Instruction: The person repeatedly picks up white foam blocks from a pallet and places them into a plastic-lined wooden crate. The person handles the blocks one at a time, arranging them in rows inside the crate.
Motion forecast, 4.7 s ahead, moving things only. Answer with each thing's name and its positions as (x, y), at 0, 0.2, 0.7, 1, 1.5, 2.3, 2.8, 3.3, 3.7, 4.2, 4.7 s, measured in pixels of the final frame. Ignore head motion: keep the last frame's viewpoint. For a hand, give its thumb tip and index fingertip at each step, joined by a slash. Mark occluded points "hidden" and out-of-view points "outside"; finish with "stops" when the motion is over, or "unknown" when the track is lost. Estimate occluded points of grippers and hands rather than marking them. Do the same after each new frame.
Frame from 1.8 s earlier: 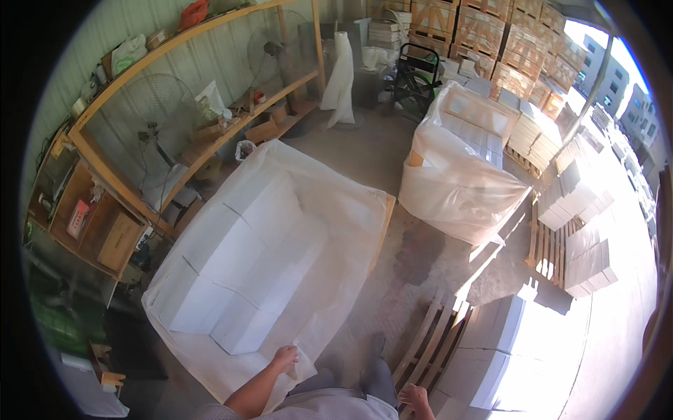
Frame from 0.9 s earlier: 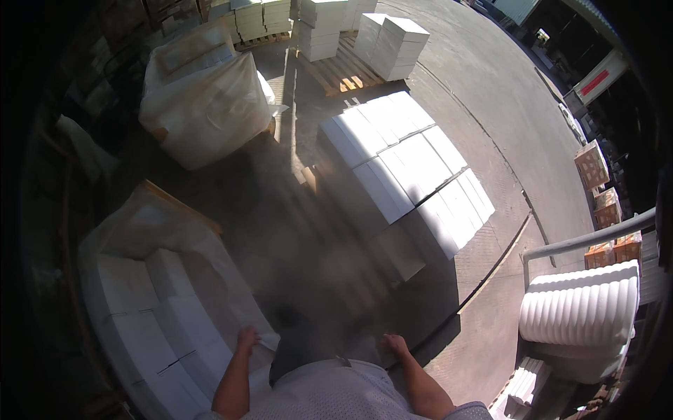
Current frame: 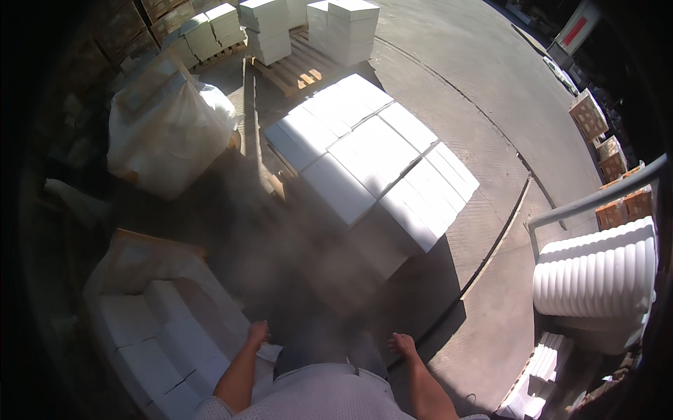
white foam block: (379, 253) (379, 253) (379, 253) (381, 254) (378, 250) (374, 259) (377, 272) (372, 274) (359, 299) (346, 328) (288, 331)
left hand: (265, 324)/(268, 329) (284, 295)/(285, 300) (342, 262)/(340, 260) (344, 244)/(345, 241) (345, 241)/(340, 236) (340, 264)/(339, 263) (358, 270)/(361, 269) (354, 270)/(359, 268) (343, 298)/(349, 291) (325, 334)/(329, 324) (267, 343)/(269, 331)
right hand: (396, 334)/(393, 337) (391, 336)/(389, 339) (369, 269)/(368, 260) (353, 241)/(351, 235) (350, 242)/(349, 237) (353, 256)/(349, 250) (382, 248)/(381, 248) (375, 246)/(375, 248) (361, 270)/(364, 274) (330, 303)/(336, 299) (261, 325)/(259, 313)

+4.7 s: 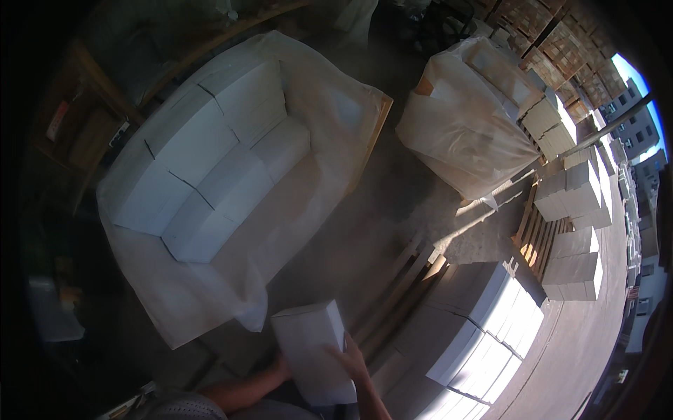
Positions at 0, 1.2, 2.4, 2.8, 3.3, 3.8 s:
white foam block: (313, 352) (333, 216) (306, 163) (298, 153) stops
left hand: (300, 345)/(311, 340) (300, 215)/(310, 201) (302, 153)/(297, 159) (295, 149)/(293, 152) (283, 167)/(282, 166) (269, 166)/(268, 163)
right hand: (328, 349)/(336, 334) (326, 190)/(325, 175) (288, 142)/(277, 138) (277, 133)/(271, 128) (306, 129)/(309, 141) (295, 125)/(297, 140)

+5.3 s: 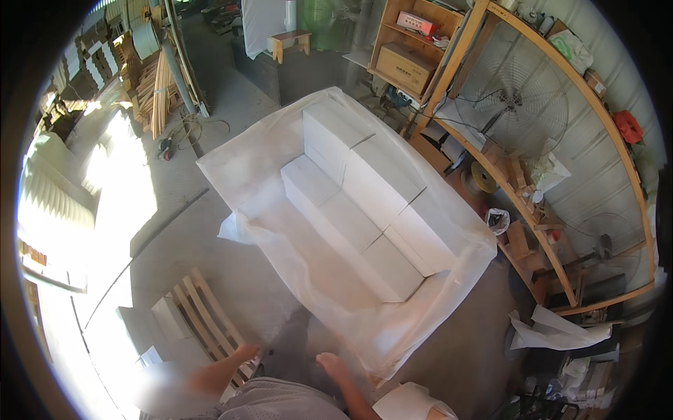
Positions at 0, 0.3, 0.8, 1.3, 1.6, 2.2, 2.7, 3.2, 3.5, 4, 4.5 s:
left hand: (257, 349)/(258, 353) (250, 358)/(250, 363) (214, 342)/(216, 343) (203, 347)/(209, 351) (219, 355)/(222, 357) (223, 342)/(228, 346) (182, 320)/(188, 323) (215, 319)/(222, 320) (215, 293)/(221, 290) (188, 302)/(193, 298) (173, 279)/(175, 275)
right hand: (319, 359)/(319, 360) (333, 364)/(330, 367) (324, 348)/(326, 352) (303, 303)/(309, 303) (279, 256)/(282, 261) (236, 241)/(242, 243) (216, 224)/(222, 227) (178, 208)/(183, 209) (163, 215)/(166, 214) (148, 242)/(153, 240) (154, 285)/(157, 284)

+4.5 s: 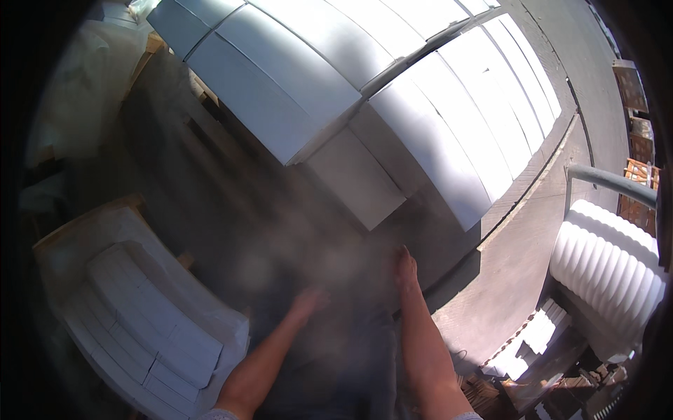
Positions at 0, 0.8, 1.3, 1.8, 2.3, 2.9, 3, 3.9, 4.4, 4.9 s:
white foam block: (355, 181) (355, 178) (351, 194) (351, 199) (360, 217) (358, 229) (358, 229) (349, 252) (308, 313) (285, 398)
left hand: (319, 288)/(324, 289) (333, 262)/(339, 265) (321, 251)/(324, 254) (333, 171)/(327, 161) (336, 178)/(333, 175) (324, 199)/(323, 203) (327, 199)/(326, 203) (311, 233)/(312, 236) (259, 298)/(268, 303) (257, 369)/(269, 366)
right hand: (392, 252)/(390, 252) (398, 201)/(389, 196) (388, 234)/(376, 229) (381, 234)/(369, 226) (394, 245)/(380, 235) (406, 258)/(389, 249) (408, 258)/(390, 249) (396, 261)/(386, 259) (384, 280)/(374, 282) (379, 306)/(364, 311)

